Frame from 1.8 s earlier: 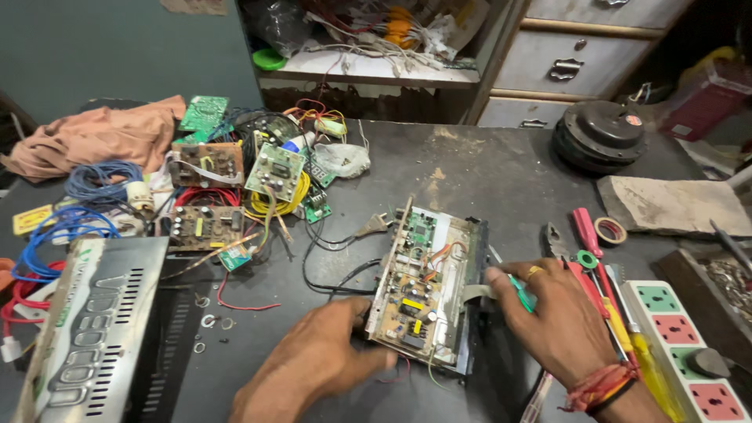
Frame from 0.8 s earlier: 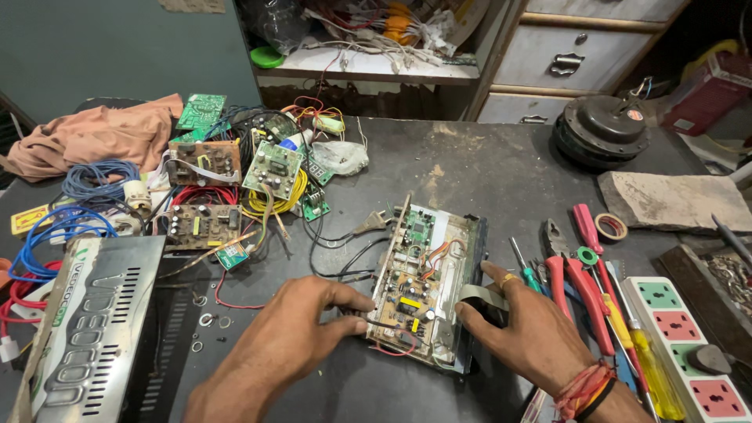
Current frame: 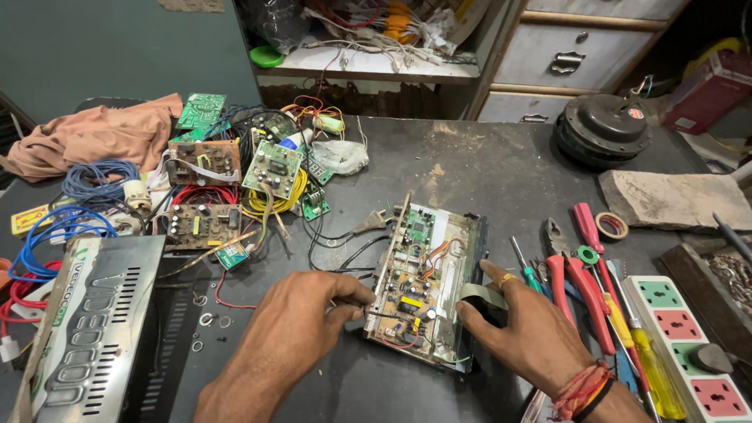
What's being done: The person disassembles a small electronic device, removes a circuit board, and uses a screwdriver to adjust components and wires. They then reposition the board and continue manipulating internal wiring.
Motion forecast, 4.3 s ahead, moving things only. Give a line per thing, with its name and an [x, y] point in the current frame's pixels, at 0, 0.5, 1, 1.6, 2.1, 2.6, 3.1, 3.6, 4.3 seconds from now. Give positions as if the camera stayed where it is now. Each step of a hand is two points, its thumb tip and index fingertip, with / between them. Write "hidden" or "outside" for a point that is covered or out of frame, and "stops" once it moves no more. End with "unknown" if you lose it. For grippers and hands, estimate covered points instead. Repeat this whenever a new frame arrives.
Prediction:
open metal device chassis with circuit boards: [428, 286] [427, 285] [426, 285] [427, 282] [426, 283] [495, 231] [462, 253] [436, 264] [417, 287]
left hand: [360, 313]/[365, 292] [359, 317]/[372, 296] [352, 315]/[369, 301] [359, 341]/[366, 315] [376, 347]/[345, 325] [394, 330]/[378, 300] [334, 334]/[327, 331] [468, 386]/[461, 360] [309, 324]/[296, 317]
right hand: [457, 310]/[491, 261] [457, 309]/[491, 261] [456, 309]/[488, 261] [460, 305]/[491, 255] [459, 310]/[490, 256] [530, 260]/[540, 231] [497, 277]/[512, 245] [470, 287]/[495, 256] [435, 321]/[455, 291]

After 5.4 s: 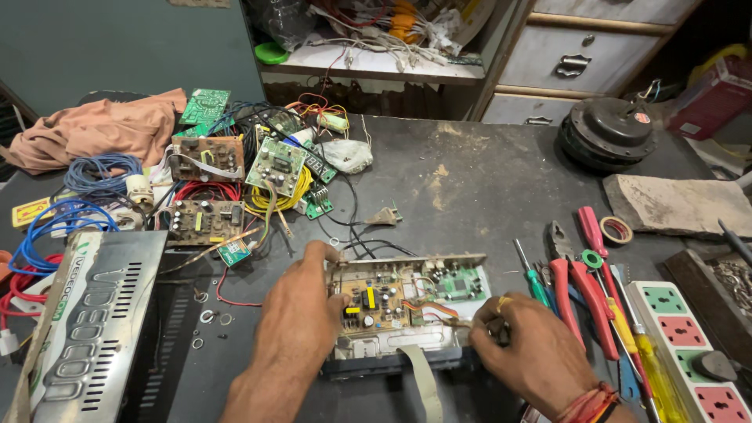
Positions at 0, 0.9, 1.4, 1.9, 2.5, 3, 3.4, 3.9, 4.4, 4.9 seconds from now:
open metal device chassis with circuit boards: [407, 315] [412, 317] [416, 321] [421, 325] [428, 325] [431, 326] [430, 326] [424, 326] stops
left hand: [342, 302]/[329, 255] [353, 342]/[360, 275] [362, 347]/[361, 266] [405, 308]/[390, 268] [442, 305]/[440, 285] [443, 306]/[440, 285] [406, 298]/[402, 281] [418, 370]/[395, 342] [396, 385]/[383, 358] [381, 379]/[364, 340]
right hand: [470, 328]/[482, 320] [446, 337]/[459, 314] [457, 330]/[459, 319] [470, 301]/[456, 288] [475, 304]/[459, 292] [464, 320]/[451, 305] [473, 321]/[469, 308] [465, 316]/[466, 304] [458, 317]/[463, 304] [465, 318]/[463, 302]

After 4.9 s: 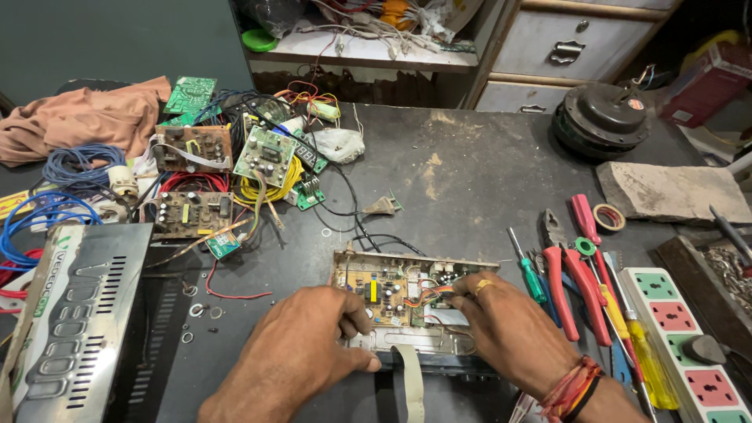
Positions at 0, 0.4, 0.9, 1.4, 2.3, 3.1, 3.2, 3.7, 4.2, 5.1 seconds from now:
left hand: [375, 369]/[358, 329] [376, 367]/[359, 327] [393, 330]/[381, 322] [427, 313]/[428, 295] [459, 374]/[445, 347] [460, 376]/[442, 350] [461, 376]/[442, 347] [459, 374]/[441, 343] [361, 313]/[341, 287] [341, 300]/[329, 282]
right hand: [461, 306]/[459, 290] [461, 305]/[456, 289] [450, 296]/[452, 306] [455, 297]/[446, 306] [455, 298]/[457, 290] [453, 302]/[456, 292] [456, 303]/[456, 294] [454, 306]/[457, 294] [475, 329]/[466, 313] [581, 241]/[590, 233]

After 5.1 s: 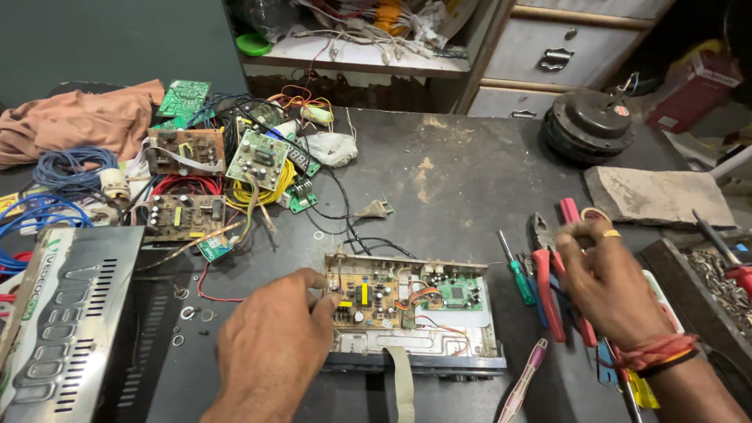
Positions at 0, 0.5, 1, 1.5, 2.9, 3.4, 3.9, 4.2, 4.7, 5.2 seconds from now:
left hand: [331, 305]/[319, 287] [342, 297]/[323, 298] [346, 304]/[326, 306] [351, 297]/[337, 297] [422, 309]/[413, 304] [393, 283]/[385, 274] [401, 295]/[392, 290] [394, 295]/[384, 288] [360, 271]/[346, 262] [371, 277]/[360, 272]
right hand: [566, 245]/[574, 237] [466, 319]/[463, 309] [445, 327]/[439, 317] [445, 318]/[440, 313] [439, 328]/[432, 318] [453, 303]/[449, 301] [452, 294]/[451, 294] [453, 293]/[455, 297] [445, 316]/[450, 298] [428, 312]/[427, 299]

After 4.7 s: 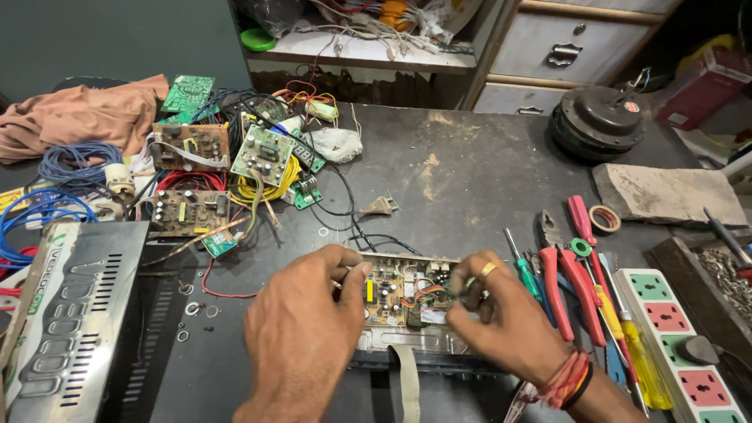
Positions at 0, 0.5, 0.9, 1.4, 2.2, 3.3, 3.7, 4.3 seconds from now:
left hand: [368, 266]/[354, 257] [378, 272]/[368, 267] [413, 296]/[417, 283] [413, 296]/[418, 289] [416, 291]/[421, 290] [419, 299]/[421, 282] [412, 296]/[415, 283] [416, 295]/[415, 289]
right hand: [452, 313]/[457, 295] [435, 309]/[434, 296] [429, 313]/[428, 295] [444, 308]/[439, 291] [429, 308]/[435, 292] [433, 315]/[432, 295] [431, 311]/[432, 295] [429, 305]/[427, 300]

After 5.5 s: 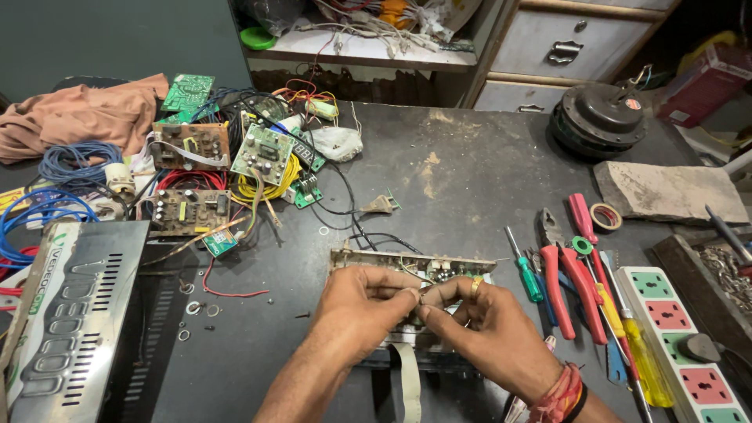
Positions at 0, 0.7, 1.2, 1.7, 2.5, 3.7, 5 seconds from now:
open metal device chassis with circuit boards: [412, 311] [414, 311] [414, 311] [418, 310] [425, 298] stops
left hand: [411, 297]/[415, 293] [410, 298]/[414, 290] [407, 296]/[411, 287] [394, 298]/[407, 285] [396, 299]/[400, 288] [404, 299]/[406, 287] [402, 295]/[405, 285]
right hand: [430, 317]/[424, 313] [421, 313]/[416, 299] [428, 316]/[424, 295] [428, 374]/[417, 347] [440, 319]/[438, 303] [420, 315]/[423, 302] [416, 311]/[416, 295]

